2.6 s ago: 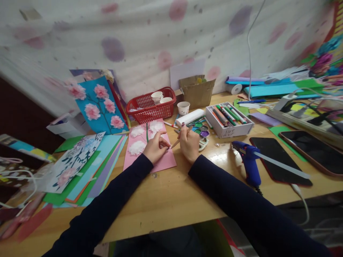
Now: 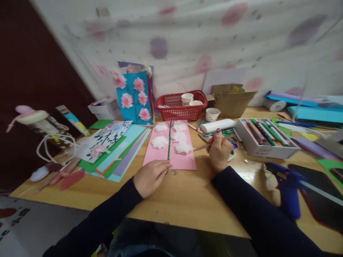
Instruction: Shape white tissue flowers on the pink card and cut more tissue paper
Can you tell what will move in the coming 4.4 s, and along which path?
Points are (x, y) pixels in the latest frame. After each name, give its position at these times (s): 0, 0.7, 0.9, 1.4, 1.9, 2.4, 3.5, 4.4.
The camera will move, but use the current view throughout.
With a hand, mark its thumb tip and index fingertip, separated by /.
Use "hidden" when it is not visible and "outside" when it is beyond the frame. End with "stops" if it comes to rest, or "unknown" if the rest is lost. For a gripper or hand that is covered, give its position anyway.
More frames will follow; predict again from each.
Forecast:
wooden pencil: (203, 147) (199, 149) (199, 149) stops
left hand: (163, 169)/(170, 166) (123, 147)/(125, 148) (121, 147)/(123, 141) (120, 148)/(124, 134) (120, 144)/(122, 129) (126, 142)/(126, 131) (187, 164)/(184, 153) (189, 168)/(185, 154)
right hand: (219, 131)/(208, 144) (213, 132)/(205, 146) (212, 133)/(205, 146) (213, 134)/(204, 147) (212, 135)/(204, 148) (212, 135)/(204, 148) (204, 135)/(202, 148) (206, 135)/(204, 147)

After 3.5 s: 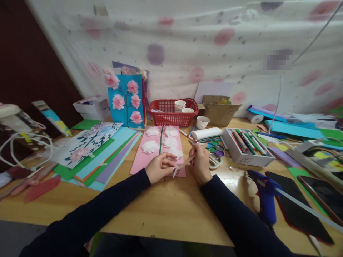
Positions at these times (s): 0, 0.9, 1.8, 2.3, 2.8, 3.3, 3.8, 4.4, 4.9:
wooden pencil: (188, 161) (189, 159) (194, 154) (198, 155) (203, 154) (197, 157) (196, 157) (194, 157) (185, 157)
small strip of tape: (175, 171) (176, 171) (174, 159) (178, 158) hidden hidden hidden hidden hidden
left hand: (178, 171)/(175, 159) (179, 175)/(175, 161) (171, 160)/(166, 151) (174, 161)/(173, 149) (177, 157)/(183, 144) (178, 157)/(185, 144) (172, 163)/(176, 150) (162, 176)/(162, 167) (133, 179)/(128, 163)
right hand: (195, 143)/(193, 155) (197, 142)/(194, 154) (202, 140)/(193, 151) (199, 139)/(190, 150) (202, 138)/(192, 148) (193, 142)/(187, 147) (190, 143)/(186, 148) (200, 144)/(192, 154) (203, 142)/(195, 154)

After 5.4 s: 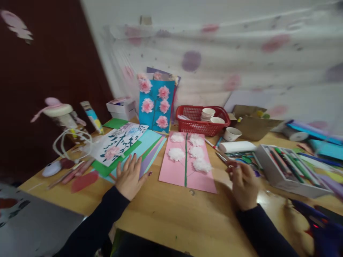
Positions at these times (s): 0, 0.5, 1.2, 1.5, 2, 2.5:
left hand: (146, 170)/(143, 158) (165, 164)/(170, 166) (169, 182)/(178, 180) (193, 177)/(196, 174) (227, 195)/(219, 216) (218, 192)/(208, 205)
right hand: (232, 167)/(228, 164) (222, 179)/(218, 173) (255, 175)/(248, 173) (241, 172)/(244, 155) (262, 168)/(251, 169) (234, 146)/(224, 144)

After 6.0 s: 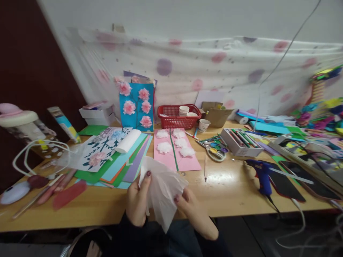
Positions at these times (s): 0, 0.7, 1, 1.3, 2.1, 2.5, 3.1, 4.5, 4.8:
white tissue sheet: (162, 191) (182, 193) (182, 193) (186, 191) (191, 197) (175, 199) (183, 185) (213, 173) (215, 171)
left hand: (150, 173)/(150, 171) (172, 177)/(165, 176) (169, 171)/(163, 173) (171, 171)/(170, 170) (173, 173)/(164, 172) (178, 172)/(175, 168) (178, 175)/(168, 173) (200, 198)/(196, 184) (201, 193)/(201, 199)
right hand: (176, 193)/(162, 179) (203, 195)/(192, 187) (202, 188)/(192, 190) (205, 188)/(198, 194) (210, 192)/(214, 200) (185, 192)/(180, 187) (192, 176)/(183, 176) (227, 162)/(217, 157) (225, 159)/(217, 163)

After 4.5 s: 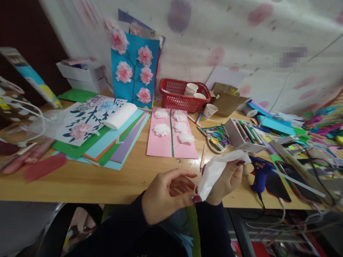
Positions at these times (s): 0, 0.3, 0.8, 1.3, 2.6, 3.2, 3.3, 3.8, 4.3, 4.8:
white tissue sheet: (217, 170) (221, 169) (224, 173) hidden (178, 176) (180, 179) (180, 180) (181, 179) (181, 179) (181, 172)
left hand: (198, 197)/(195, 178) (200, 193)/(199, 198) (205, 198)/(203, 203) (153, 152)/(150, 161) (178, 163)/(172, 163) (180, 164)/(179, 161) (179, 164)/(179, 162) (181, 164)/(181, 162) (181, 165)/(181, 163) (176, 158)/(175, 157)
right hand: (238, 161)/(225, 152) (236, 156)/(224, 159) (224, 157)/(219, 156) unknown

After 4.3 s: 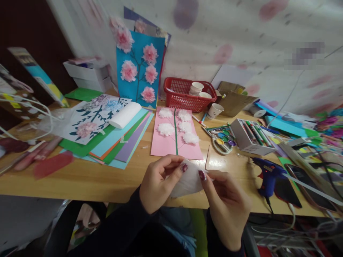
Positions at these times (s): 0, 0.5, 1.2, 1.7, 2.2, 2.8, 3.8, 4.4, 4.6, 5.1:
white tissue sheet: (187, 181) (187, 174) (183, 176) (187, 169) (188, 168) (184, 168) (172, 171) (173, 170) (171, 168) (172, 143)
large scissors with pale handles: (219, 143) (219, 143) (219, 143) (219, 143) (219, 143) (219, 143) (216, 141) (221, 161) (220, 163) (239, 192)
left hand: (187, 166)/(187, 164) (182, 160)/(181, 158) (178, 158)/(176, 154) (174, 160)/(176, 156) (177, 172)/(175, 154) (181, 179)/(185, 168) (175, 182)/(173, 165) (176, 180)/(170, 157) (173, 170)/(168, 153) (168, 150)/(165, 134)
right hand: (201, 178)/(203, 178) (203, 169)/(201, 165) (208, 166)/(195, 167) (204, 161)/(193, 161) (205, 159)/(198, 170) (194, 162)/(190, 169) (223, 152)/(223, 152) (227, 166)/(228, 168) (225, 168)/(229, 169) (264, 191)/(228, 192)

